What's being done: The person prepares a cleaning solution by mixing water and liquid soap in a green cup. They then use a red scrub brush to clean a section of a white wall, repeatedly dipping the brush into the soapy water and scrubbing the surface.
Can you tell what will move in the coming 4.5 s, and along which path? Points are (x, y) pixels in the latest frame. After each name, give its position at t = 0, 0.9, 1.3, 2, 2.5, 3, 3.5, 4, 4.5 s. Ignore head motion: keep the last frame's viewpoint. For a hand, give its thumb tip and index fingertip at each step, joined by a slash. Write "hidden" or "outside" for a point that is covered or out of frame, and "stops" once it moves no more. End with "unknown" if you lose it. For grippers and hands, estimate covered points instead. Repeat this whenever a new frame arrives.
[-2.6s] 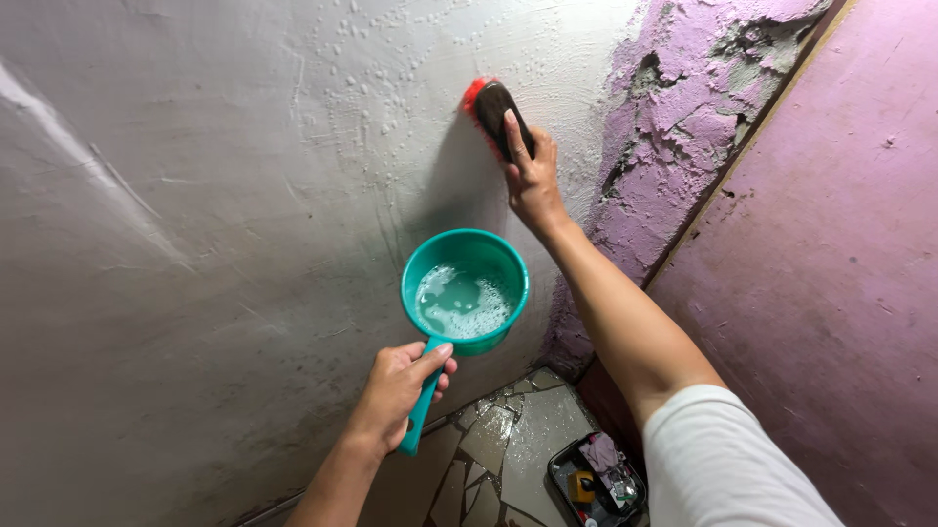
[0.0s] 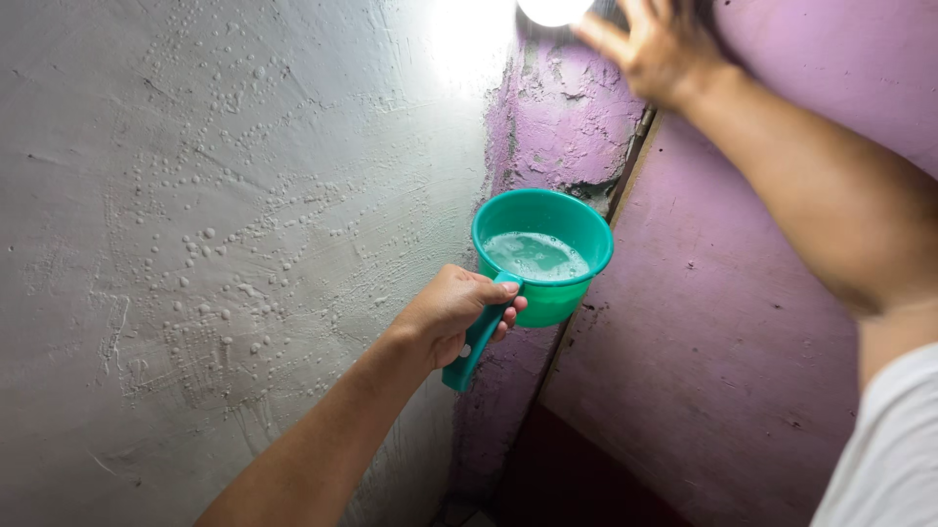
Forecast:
green plastic dipper cup: (541, 256) (530, 278) (525, 283) (504, 316) (507, 349) (497, 341) (495, 355) (502, 361) (504, 368)
black scrub brush with red bristles: (627, 18) (649, 55) (658, 42) (581, 203) (508, 333) (542, 242) (584, 131) hidden hidden
left hand: (516, 286)/(521, 302) (505, 311)/(508, 327) (500, 317)/(505, 329) (480, 352)/(486, 364) (489, 375)/(489, 390) (474, 381)/(478, 395) (470, 394)/(476, 405) (477, 399)/(483, 410) (477, 406)/(483, 418)
right hand: (630, 50)/(582, 45) (588, 43)/outside (608, 61)/(638, 5) (570, 245)/(574, 202) (529, 336)/(500, 318) (580, 160)/(560, 132) (604, 157)/(570, 139) (600, 167)/(586, 162) unknown

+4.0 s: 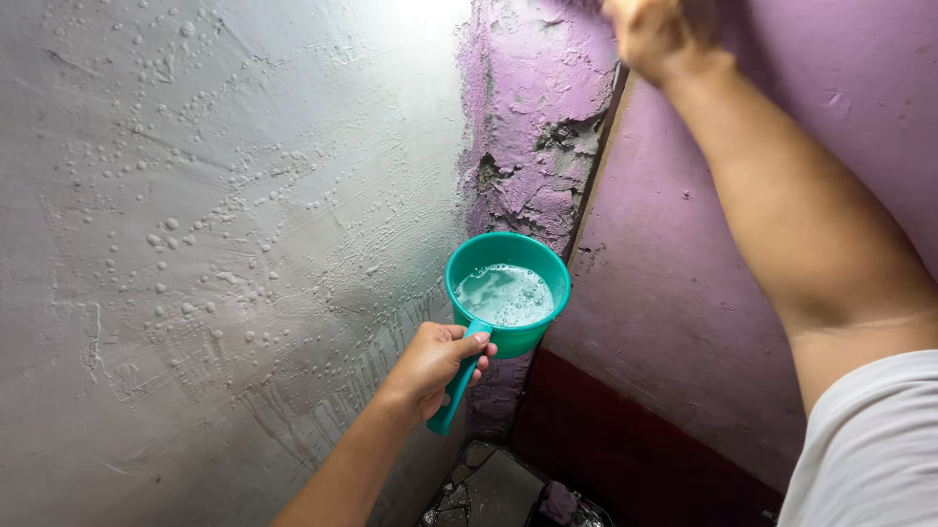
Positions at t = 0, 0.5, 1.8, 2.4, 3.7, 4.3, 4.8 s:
green plastic dipper cup: (507, 291) (510, 298) (491, 314) (479, 316) (485, 330) (469, 350) (480, 369)
black scrub brush with red bristles: hidden hidden (542, 197) (542, 219) (538, 215) (571, 189) (560, 237)
left hand: (485, 335)/(494, 345) (486, 342)/(494, 352) (474, 360)/(482, 368) (464, 363)/(472, 372) (479, 377)/(483, 388) (462, 397)/(467, 406) (467, 415)/(474, 431)

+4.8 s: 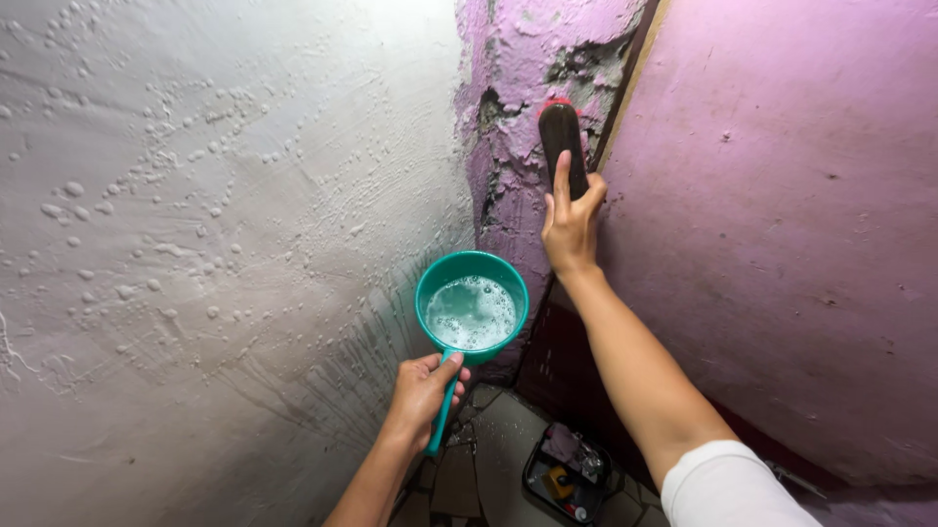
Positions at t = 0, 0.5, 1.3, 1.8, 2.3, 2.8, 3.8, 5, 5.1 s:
green plastic dipper cup: (472, 306) (451, 335) (451, 340) (471, 327) (461, 346) (443, 349) (439, 350) (459, 356) (462, 354)
black scrub brush with red bristles: (563, 151) (543, 157) (499, 260) (483, 305) (514, 207) (516, 244) (524, 232) (545, 274) (551, 249)
left hand: (459, 355)/(467, 370) (439, 386)/(448, 402) (440, 389)/(448, 402) (461, 373)/(468, 383) (450, 397)/(459, 409) (436, 402)/(446, 414) (434, 408)/(447, 421) (449, 413)/(460, 425) (452, 412)/(463, 425)
right hand: (549, 205)/(561, 167) (528, 210)/(545, 172) (511, 293)/(497, 257) (512, 309)/(482, 291) (536, 232)/(506, 205) (532, 258)/(506, 240) (544, 256)/(517, 238) (565, 300)/(540, 270) (570, 287)/(546, 255)

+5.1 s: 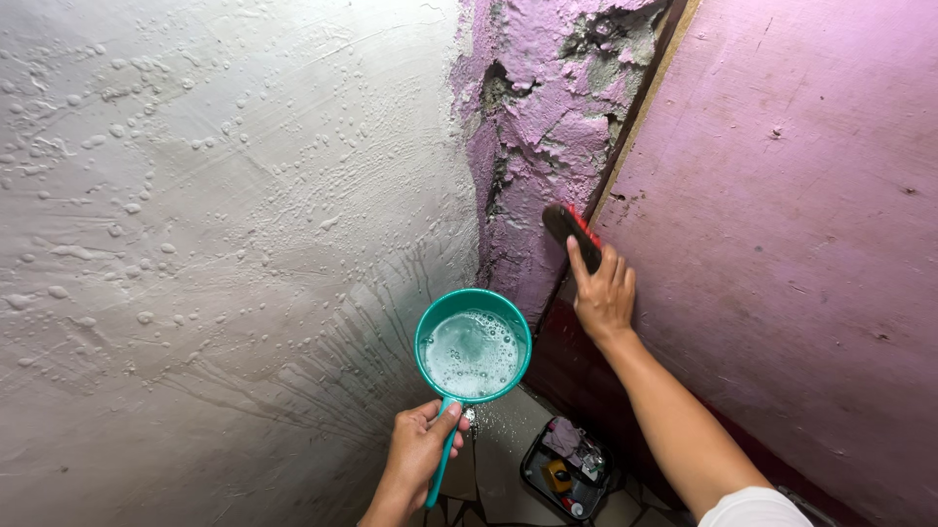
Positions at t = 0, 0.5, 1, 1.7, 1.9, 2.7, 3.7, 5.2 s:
green plastic dipper cup: (472, 346) (478, 346) (475, 340) (390, 421) (376, 428) (345, 449) (257, 521) outside
black scrub brush with red bristles: (575, 240) (505, 292) (502, 314) (455, 256) (459, 259) (408, 277) (327, 264) outside
left hand: (457, 404)/(467, 418) (467, 398)/(475, 408) (468, 392)/(477, 402) (399, 478)/(410, 487) (385, 486)/(396, 493) (354, 511)/(367, 517) outside outside
right hand: (592, 281)/(569, 246) (531, 316)/(507, 284) (510, 319)/(498, 295) (447, 267)/(482, 251) (450, 268)/(489, 251) (393, 294)/(434, 271) (305, 299)/(343, 262) outside

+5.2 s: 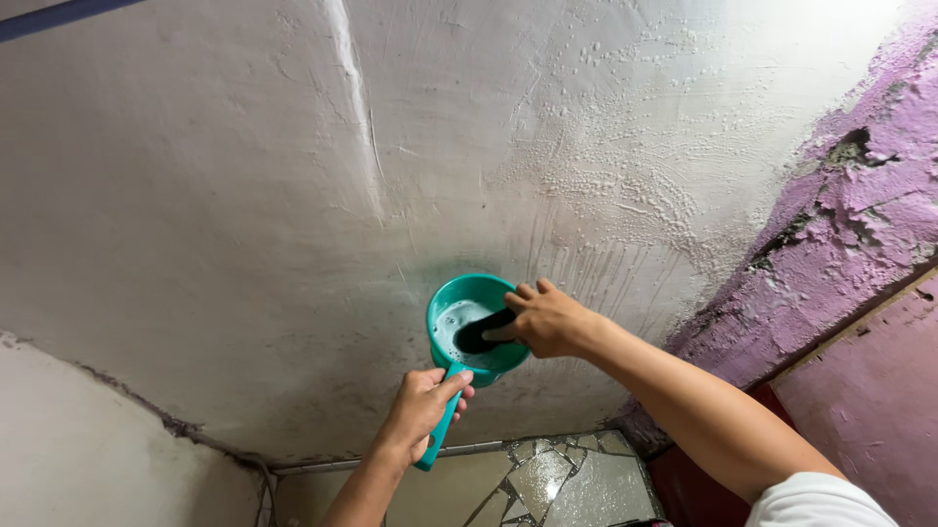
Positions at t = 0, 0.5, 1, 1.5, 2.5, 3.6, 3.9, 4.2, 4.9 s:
green plastic dipper cup: (476, 328) (463, 313) (431, 323) (415, 332) (444, 298) (469, 273) (476, 281) (470, 281) (442, 297)
black scrub brush with red bristles: (492, 329) (507, 192) (509, 8) (515, 118) outside outside (515, 195) (481, 274) (449, 174)
left hand: (467, 376)/(471, 391) (446, 361)/(456, 374) (419, 373)/(431, 382) (405, 383)/(416, 396) (426, 349)/(437, 360) (445, 327)/(456, 346) (453, 330)/(462, 350) (453, 329)/(462, 346) (420, 347)/(434, 363)
right hand: (516, 339)/(483, 334) (523, 199)/(511, 177) (524, 65)/(495, 30) (537, 155)/(498, 142) (632, 16)/outside (624, 30)/outside (536, 220)/(507, 192) (509, 279)/(474, 287) (474, 162)/(422, 166)

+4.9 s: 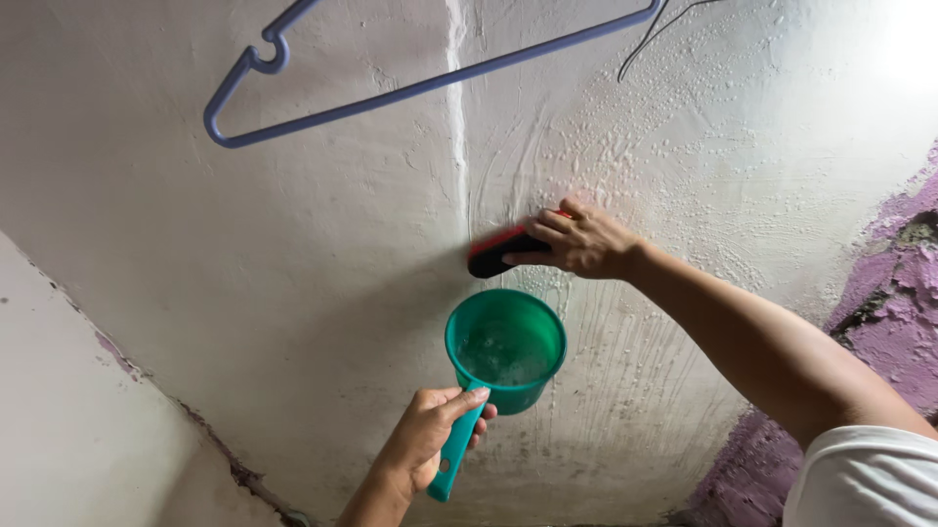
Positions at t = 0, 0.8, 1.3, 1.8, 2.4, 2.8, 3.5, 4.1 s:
green plastic dipper cup: (506, 348) (485, 348) (511, 350) (520, 351) (514, 343) (518, 348) (523, 355) (511, 366)
black scrub brush with red bristles: (520, 244) (545, 33) (530, 2) outside outside (879, 15) (835, 74) (602, 187)
left hand: (482, 391)/(491, 410) (467, 394)/(473, 416) (489, 394)/(491, 417) (496, 392)/(493, 417) (488, 385)/(492, 407) (490, 388)/(493, 412) (496, 396)/(499, 419) (486, 411)/(493, 432)
right hand: (541, 237)/(500, 236) (540, 92)/(529, 52) (541, 48)/(545, 1) (670, 21)/outside (813, 25)/outside (820, 57)/(882, 24) (772, 110)/(831, 84) (603, 226)/(590, 199)

